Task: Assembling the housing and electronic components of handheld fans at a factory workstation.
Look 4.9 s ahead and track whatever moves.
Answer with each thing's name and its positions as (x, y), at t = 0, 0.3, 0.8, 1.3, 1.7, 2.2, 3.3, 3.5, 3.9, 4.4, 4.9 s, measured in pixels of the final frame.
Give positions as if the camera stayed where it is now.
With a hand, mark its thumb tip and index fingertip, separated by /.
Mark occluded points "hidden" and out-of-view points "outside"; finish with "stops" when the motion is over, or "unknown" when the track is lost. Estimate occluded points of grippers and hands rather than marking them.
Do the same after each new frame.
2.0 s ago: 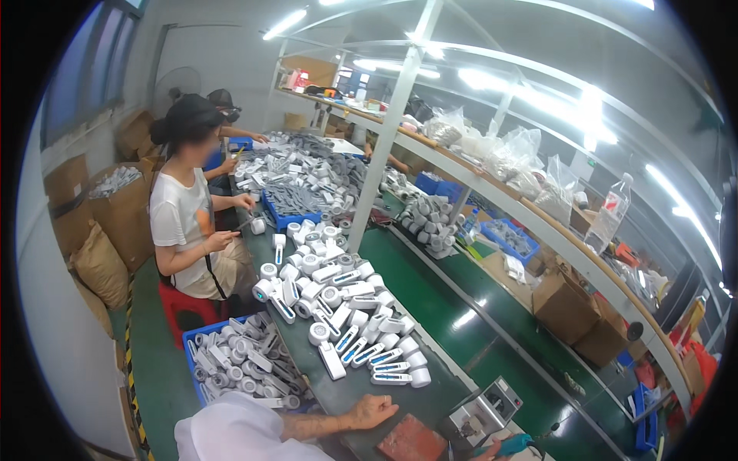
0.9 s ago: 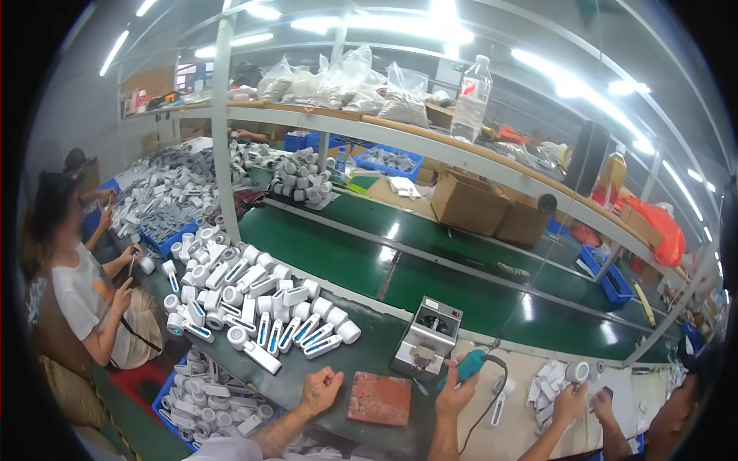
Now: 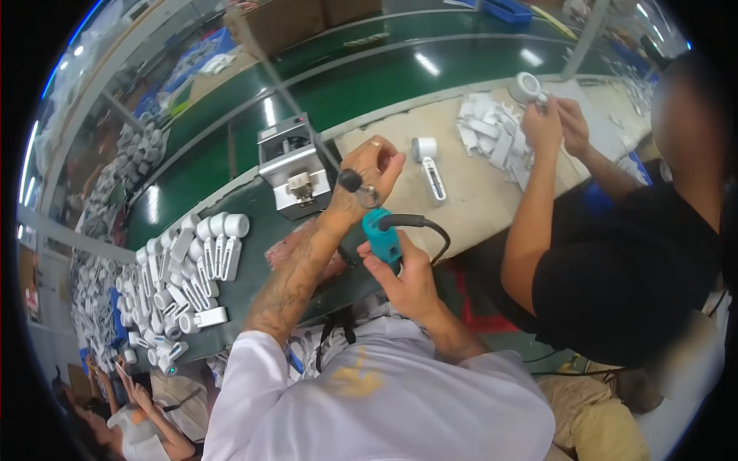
teal electric screwdriver: (383, 240) (365, 263) (395, 253) (380, 240) (349, 232) (411, 205) (309, 165) (317, 174) (317, 182) (316, 169) (301, 155)
white handheld fan: (429, 166) (413, 172) (424, 166) (388, 210) (330, 260) (353, 244) (328, 239) stops
left hand: (403, 162)/(394, 158) (423, 179)/(401, 173) (417, 174)/(405, 171) (364, 237)/(362, 216) (333, 260)/(332, 237) (351, 262)/(346, 248) (328, 243)/(325, 233) stops
right hand: (372, 257)/(374, 241) (362, 285)/(371, 247) (386, 274)/(399, 234) (373, 260)/(384, 229) (343, 256)/(351, 229) (406, 201)/(388, 182) (292, 165)/(296, 174) (300, 177)/(305, 181) (302, 185)/(310, 192) (298, 168)/(301, 175) (281, 159)/(291, 167)

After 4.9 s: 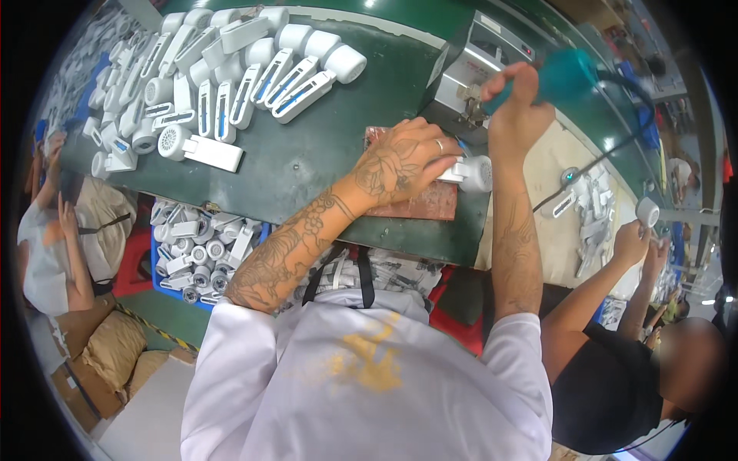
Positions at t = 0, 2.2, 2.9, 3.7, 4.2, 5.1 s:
teal electric screwdriver: (544, 83) hidden (557, 158) (534, 141) (574, 252) (589, 179)
white handheld fan: (462, 173) (252, 69) hidden hidden hidden hidden
white handheld fan: hidden hidden (558, 210) (558, 210) (539, 134) (461, 179)
left hand: (449, 162)/(453, 153) (268, 97)/(252, 59) (188, 74)/(159, 66) (450, 356)/(453, 339) (554, 175)/(539, 151) (445, 193)/(451, 173)
right hand: (529, 64)/(504, 71) (575, 154)/(555, 130) (556, 155)/(545, 132) (519, 136)/(510, 126) (562, 246)/(558, 223) (616, 191)/(563, 131)

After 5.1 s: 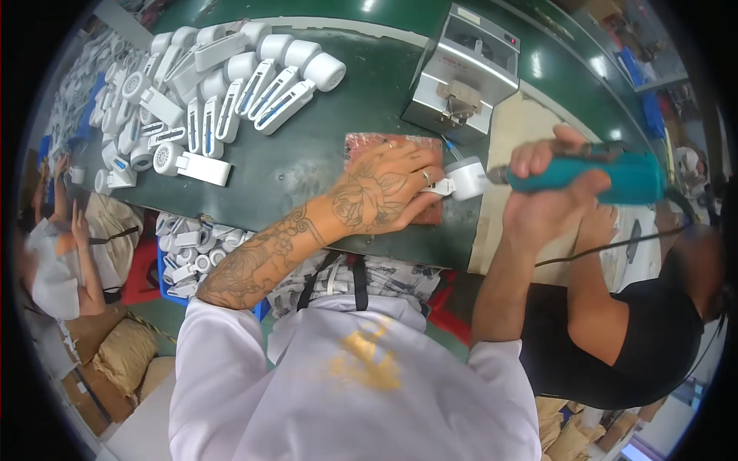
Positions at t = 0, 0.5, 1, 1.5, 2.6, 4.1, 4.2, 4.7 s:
teal electric screwdriver: (582, 176) (532, 78) (547, 124) (532, 130) (552, 113) (570, 254) (566, 265) (550, 266)
white handheld fan: (450, 182) (451, 184) (453, 182) (450, 183) (453, 181) (408, 164) (254, 79) hidden
left hand: (432, 198)/(438, 177) (435, 177)/(443, 163) (436, 174)/(440, 161) (440, 173)/(439, 165) (433, 171)/(434, 166) (376, 182)/(374, 152) (241, 119)/(231, 97) (131, 57)/(128, 46)
right hand: (613, 189)/(553, 125) (518, 65)/(493, 66) (547, 117)/(501, 101) (526, 123)/(491, 120) (558, 98)/(509, 89) (598, 275)/(565, 217) (587, 283)/(555, 227) (543, 279)/(513, 233)

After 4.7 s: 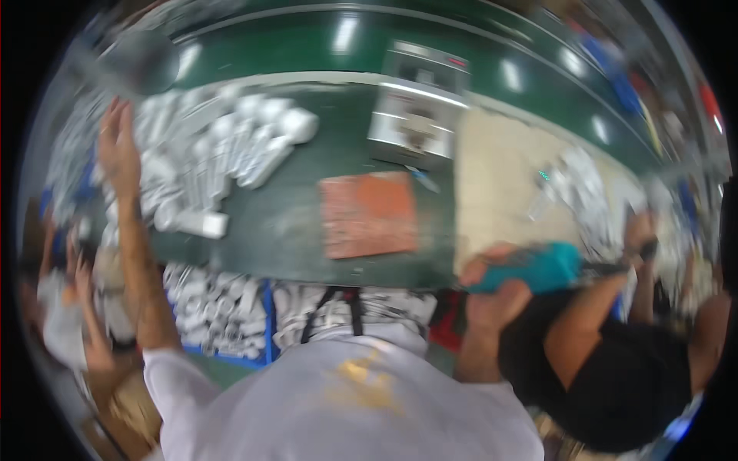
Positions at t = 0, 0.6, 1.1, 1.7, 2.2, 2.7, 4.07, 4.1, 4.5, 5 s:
teal electric screwdriver: (528, 271) (539, 299) (551, 250) (470, 97) (491, 131) (481, 140) (476, 98) (475, 96) (491, 160) (480, 168)
white handheld fan: (542, 192) (549, 182) (443, 211) (421, 207) (426, 206) (424, 206) (425, 204) (422, 203) stops
left hand: (133, 117)/(129, 106) (549, 208)/(543, 187) (431, 224)/(430, 205) (413, 218)/(411, 194) (412, 216)/(413, 186) (413, 218)/(413, 187) (409, 211)/(409, 190) (408, 210)/(410, 189) (406, 207)/(410, 183) (408, 213)/(406, 191)
right hand: (520, 285)/(490, 247) (524, 308)/(508, 276) (563, 263)/(514, 218) (451, 87)/(437, 92) (480, 119)/(452, 116) (473, 132)/(448, 129) (461, 89)/(444, 96) (458, 86)/(441, 95) (492, 151)/(455, 140) (473, 165)/(446, 166)

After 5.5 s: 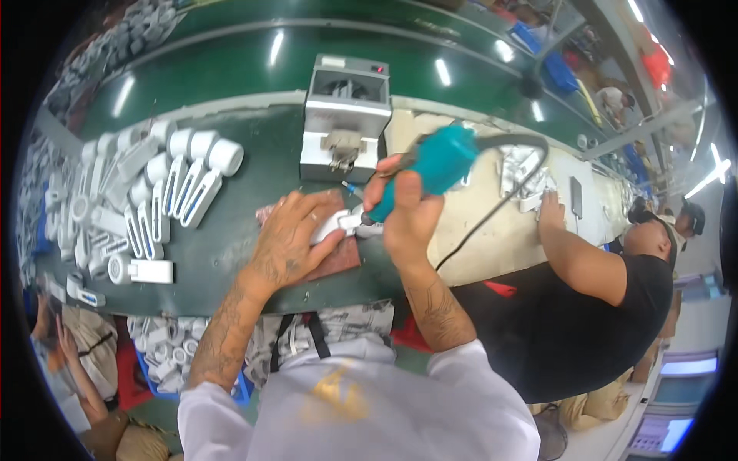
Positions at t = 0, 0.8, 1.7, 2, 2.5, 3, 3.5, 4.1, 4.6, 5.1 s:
teal electric screwdriver: (424, 171) (463, 158) (456, 154) (421, 150) (485, 232) (511, 248) (440, 128) (391, 107) (404, 144) (403, 149)
white handheld fan: (348, 224) (240, 217) (68, 251) hidden hidden hidden hidden hidden hidden hidden
white handheld fan: (466, 176) (466, 176) (466, 176) (466, 176) (473, 146) (456, 180) (357, 219) (352, 218) stops
left hand: (337, 236)/(337, 209) (236, 250)/(217, 218) (71, 248)/(70, 257) (63, 201)/(53, 195) (474, 167)/(456, 141) (442, 194)/(439, 174) (343, 225)/(341, 210) stops
right hand: (418, 172)/(389, 167) (454, 151)/(444, 142) (447, 153)/(431, 159) (400, 153)/(401, 153) (461, 234)/(462, 212) (498, 246)/(494, 222) (446, 123)/(402, 104) (376, 95)/(358, 110) (390, 140)/(367, 143) (389, 140)/(368, 155)

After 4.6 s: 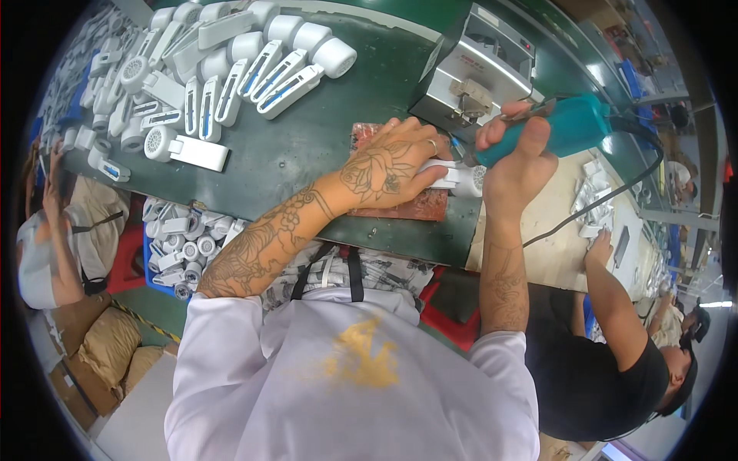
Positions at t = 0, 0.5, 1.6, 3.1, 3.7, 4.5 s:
teal electric screwdriver: (548, 129) (542, 132) (557, 155) (572, 150) (555, 143) (501, 91)
white handheld fan: (453, 177) (452, 178) (453, 172) (151, 137) (75, 157) hidden
left hand: (440, 174)/(438, 162) (440, 172)/(439, 159) (440, 169)/(442, 157) (147, 160)/(155, 147) (77, 148)/(89, 153) (252, 155)/(249, 162)
right hand: (545, 120)/(504, 109) (540, 119)/(500, 120) (560, 143)/(518, 121) (573, 137)/(562, 123) (553, 131)/(543, 117) (477, 98)/(483, 104)

